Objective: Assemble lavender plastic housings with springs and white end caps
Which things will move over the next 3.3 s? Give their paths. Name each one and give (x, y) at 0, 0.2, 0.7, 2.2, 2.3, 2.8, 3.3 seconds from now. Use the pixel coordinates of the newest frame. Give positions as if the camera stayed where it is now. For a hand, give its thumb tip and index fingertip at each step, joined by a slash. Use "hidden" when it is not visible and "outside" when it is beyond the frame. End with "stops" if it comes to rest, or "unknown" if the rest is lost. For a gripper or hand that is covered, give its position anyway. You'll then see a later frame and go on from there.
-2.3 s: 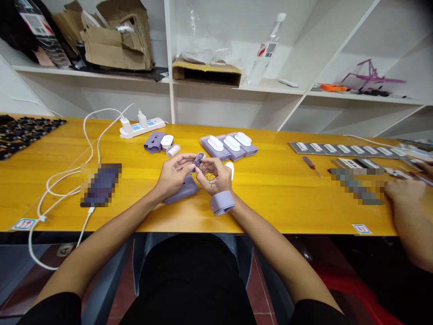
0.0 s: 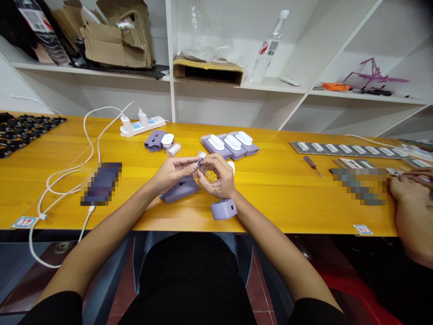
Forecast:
lavender plastic housing: (223, 209) (224, 209) (224, 209) (231, 208) (232, 206) (223, 211) (222, 208)
left hand: (199, 166)/(204, 159) (199, 165)/(204, 160) (197, 160)/(200, 169) stops

